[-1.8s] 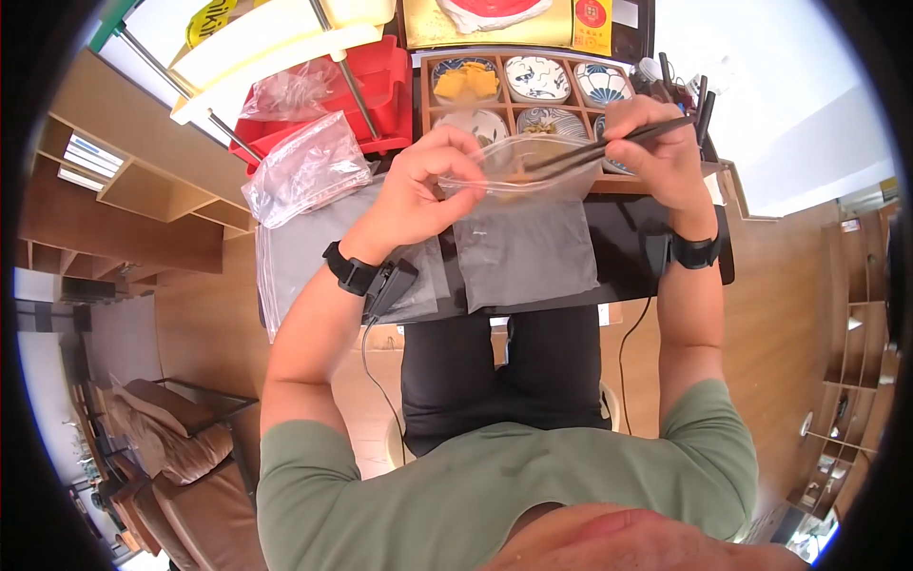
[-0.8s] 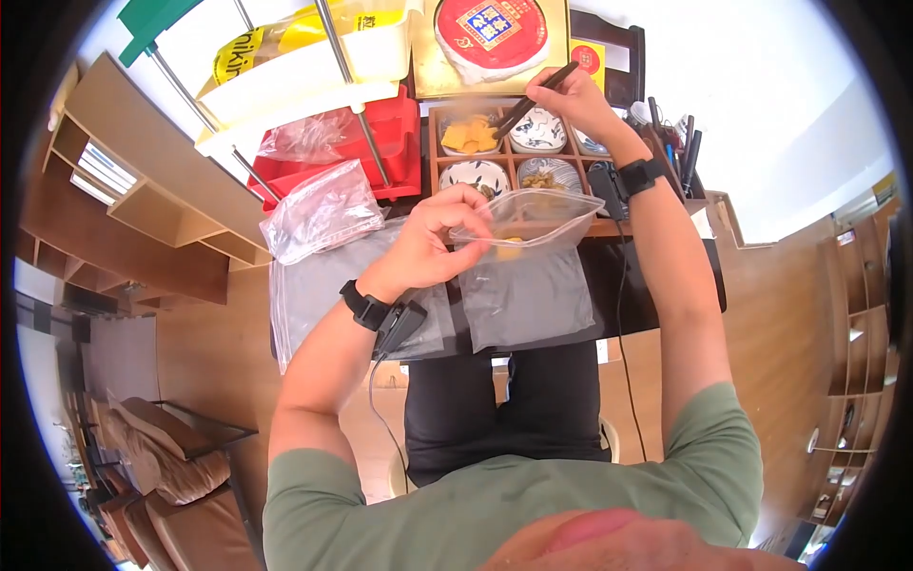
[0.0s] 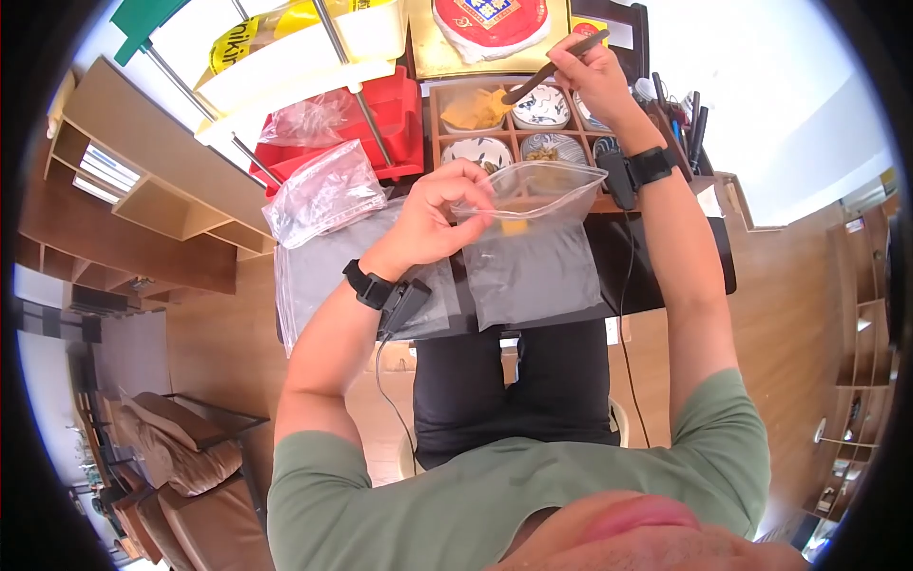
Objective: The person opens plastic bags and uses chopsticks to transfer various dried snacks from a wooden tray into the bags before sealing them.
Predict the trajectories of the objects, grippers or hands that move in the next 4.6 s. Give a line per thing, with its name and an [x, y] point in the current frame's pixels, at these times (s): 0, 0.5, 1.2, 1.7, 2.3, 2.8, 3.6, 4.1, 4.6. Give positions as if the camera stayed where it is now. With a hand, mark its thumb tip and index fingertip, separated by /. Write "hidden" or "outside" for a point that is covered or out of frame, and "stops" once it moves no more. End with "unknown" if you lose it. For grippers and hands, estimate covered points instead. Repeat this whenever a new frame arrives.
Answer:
dark wooden tongs (chopsticks): [555, 66] [594, 153] [549, 54] [531, 77] [521, 81] [531, 76] [593, 111] [567, 118] [523, 76]
yellow dried snack slice: [494, 103] [527, 207] hidden hidden hidden hidden hidden hidden hidden
yellow dried snack slice: hidden hidden hidden hidden hidden hidden [516, 161] [508, 215] [509, 215]
left hand: [485, 220]/[485, 216] [487, 219]/[487, 212] [487, 218]/[489, 213] [466, 213]/[479, 209] stops
right hand: [552, 56]/[548, 57] [594, 147]/[589, 149] [527, 63]/[528, 54] [526, 80]/[522, 74] [505, 93]/[508, 87] [515, 79]/[520, 79] [596, 106]/[596, 102] [552, 130]/[547, 119] [508, 78]/[518, 71]

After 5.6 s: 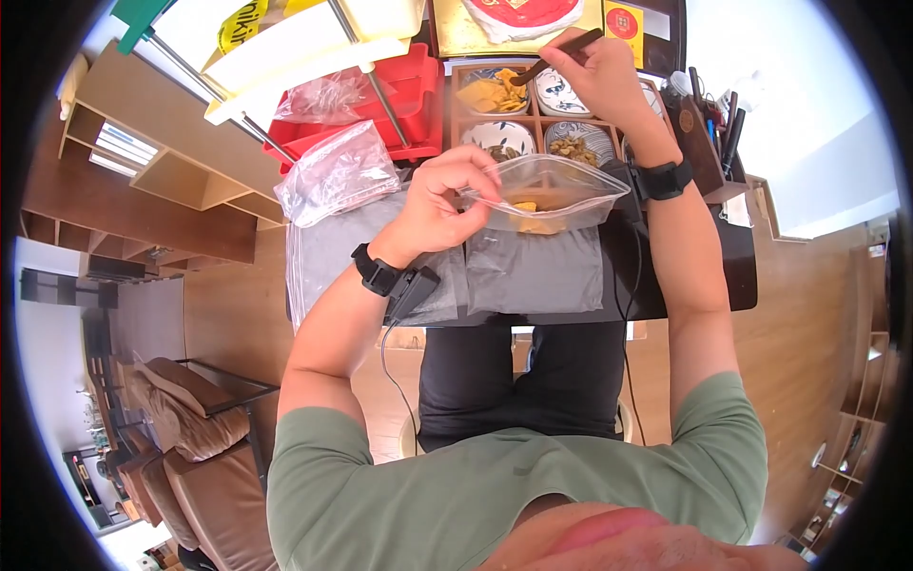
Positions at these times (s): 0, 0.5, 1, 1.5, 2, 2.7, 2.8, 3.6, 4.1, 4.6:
dark wooden tongs (chopsticks): [556, 56] [615, 93] [593, 107] [528, 81] [517, 90] [519, 87] [520, 83] [532, 72] [526, 74] [592, 50]
yellow dried snack slice: [506, 79] [533, 146] [544, 214] hidden hidden hidden hidden hidden hidden hidden
right hand: [545, 53]/[551, 49] [623, 80]/[627, 80] [593, 109]/[586, 99] [516, 89]/[510, 74] [503, 95]/[502, 86] [502, 99]/[501, 89] [505, 93]/[504, 84] [512, 83]/[509, 72] [508, 86]/[511, 81] [598, 47]/[594, 43]

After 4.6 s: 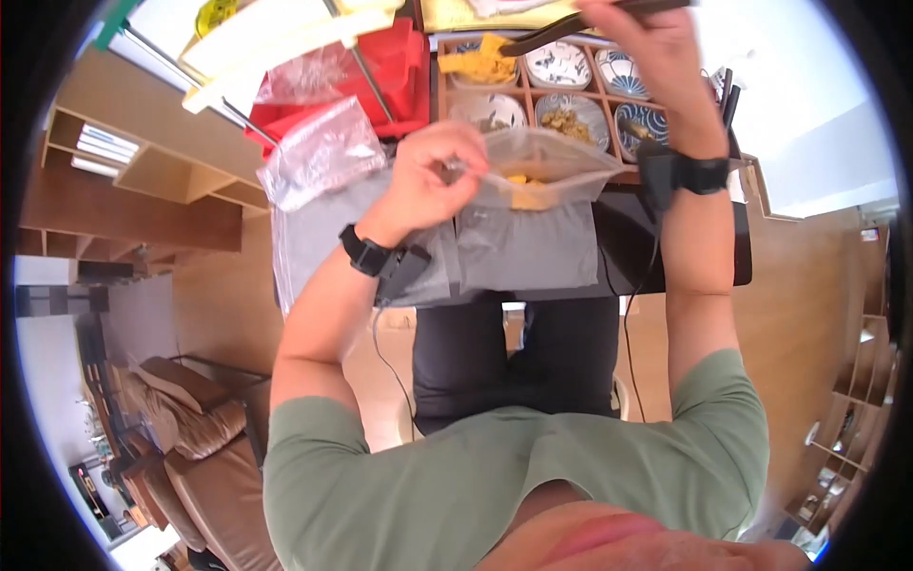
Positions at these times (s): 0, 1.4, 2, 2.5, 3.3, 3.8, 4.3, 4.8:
dark wooden tongs (chopsticks): [588, 20] [494, 73] [494, 54] [484, 49] [475, 63] [471, 64] [475, 53] [471, 34]
right hand: [594, 17]/[590, 12] [483, 83]/[475, 69] [478, 65]/[472, 52] [471, 56]/[466, 42] [455, 75]/[449, 61] [451, 76]/[447, 64] [457, 61]/[459, 52] [457, 41]/[459, 27]

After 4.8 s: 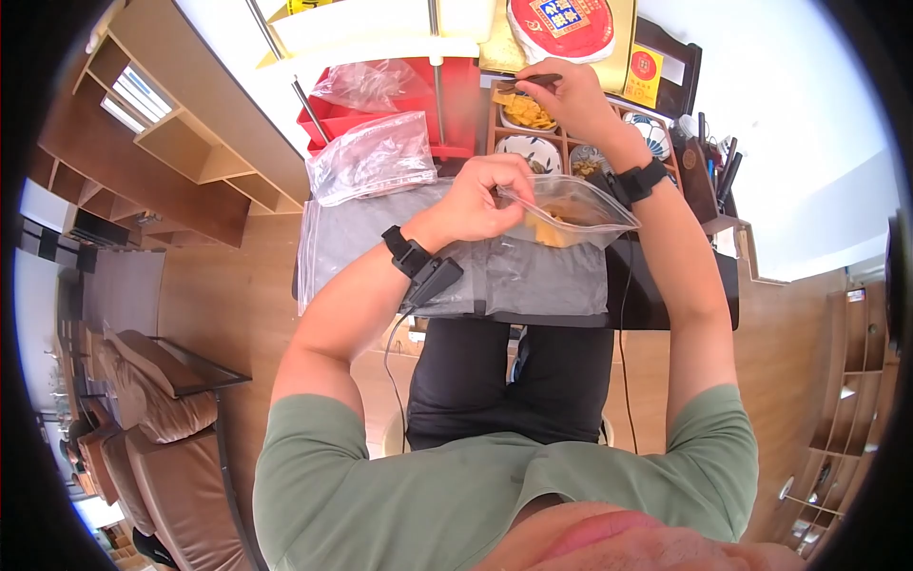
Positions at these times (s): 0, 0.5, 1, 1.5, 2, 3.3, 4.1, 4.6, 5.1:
dark wooden tongs (chopsticks): [534, 81] [540, 84] [545, 83] [528, 90] [567, 79] [565, 78] [631, 176] [649, 150] [573, 85]
yellow dried snack slice: hidden hidden hidden hidden hidden [518, 103] [559, 203] hidden hidden
right hand: [521, 85]/[524, 73] [529, 88]/[531, 80] [532, 87]/[533, 78] [513, 99]/[511, 85] [556, 73]/[563, 72] [562, 65]/[564, 78] [628, 165]/[624, 169] [657, 137]/[645, 138] [564, 84]/[562, 81]

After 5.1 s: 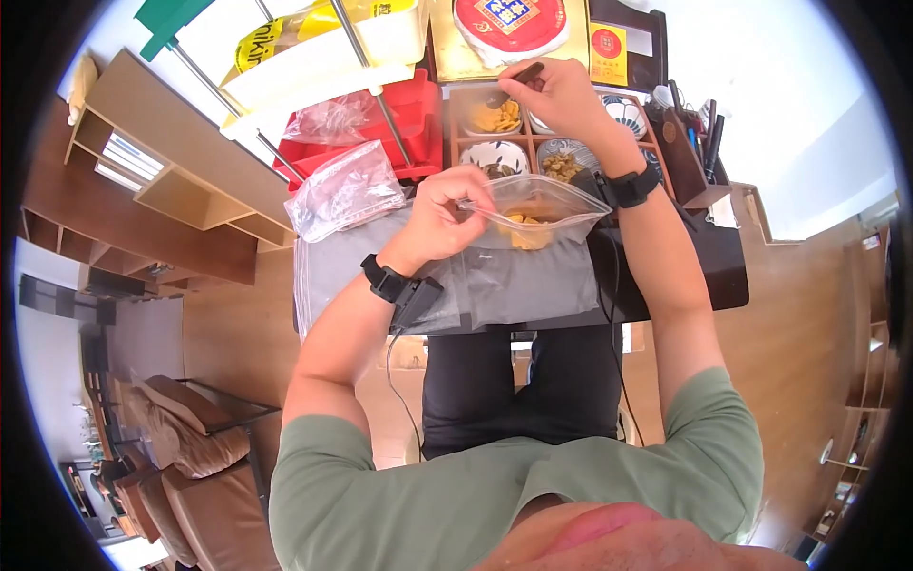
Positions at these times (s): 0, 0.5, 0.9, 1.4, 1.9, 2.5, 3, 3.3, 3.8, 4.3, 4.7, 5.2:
dark wooden tongs (chopsticks): [518, 81] [506, 98] [518, 94] [519, 102] [516, 103] [516, 93] [528, 85] [541, 72] [596, 121] [611, 178] [602, 94] [532, 87]
yellow dried snack slice: hidden hidden hidden hidden hidden hidden [495, 105] [492, 95] [523, 148] hidden hidden hidden
right hand: [506, 83]/[507, 80] [492, 104]/[492, 99] [508, 96]/[509, 89] [508, 105]/[506, 100] [500, 106]/[499, 96] [505, 96]/[501, 88] [517, 82]/[513, 75] [532, 66]/[526, 58] [608, 102]/[593, 94] [621, 163]/[611, 163] [608, 83]/[599, 82] [523, 87]/[524, 80]

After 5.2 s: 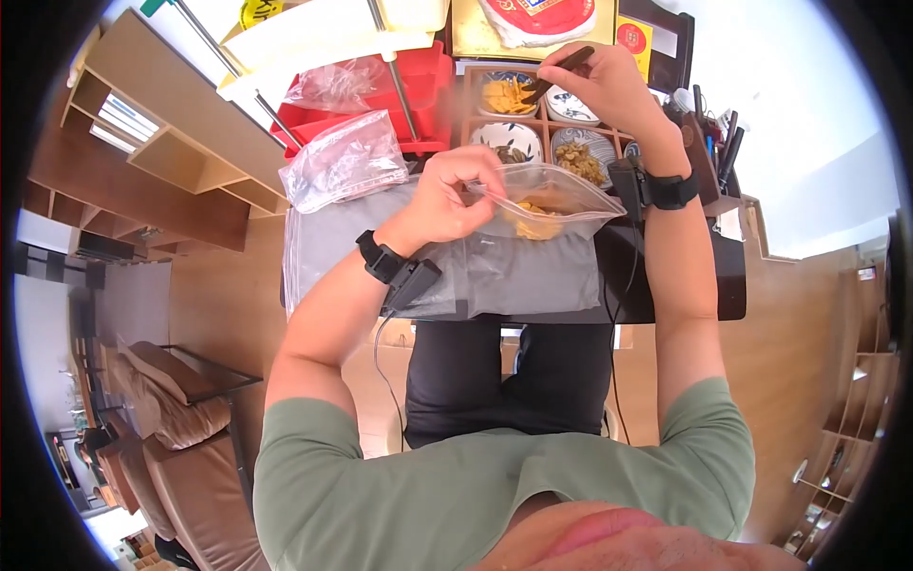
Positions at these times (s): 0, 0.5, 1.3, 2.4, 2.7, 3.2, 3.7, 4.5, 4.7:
dark wooden tongs (chopsticks): [558, 71] [546, 85] [590, 66] [555, 66] [552, 68] [554, 72] [565, 65] [637, 72] [635, 144]
yellow dried snack slice: hidden hidden hidden hidden hidden hidden hidden [542, 87] [544, 177]
right hand: [548, 70]/[549, 63] [532, 88]/[536, 82] [588, 64]/[584, 60] [543, 61]/[553, 56] [537, 67]/[549, 60] [544, 64]/[552, 67] [543, 65]/[552, 67] [664, 53]/[645, 50] [649, 124]/[638, 121]

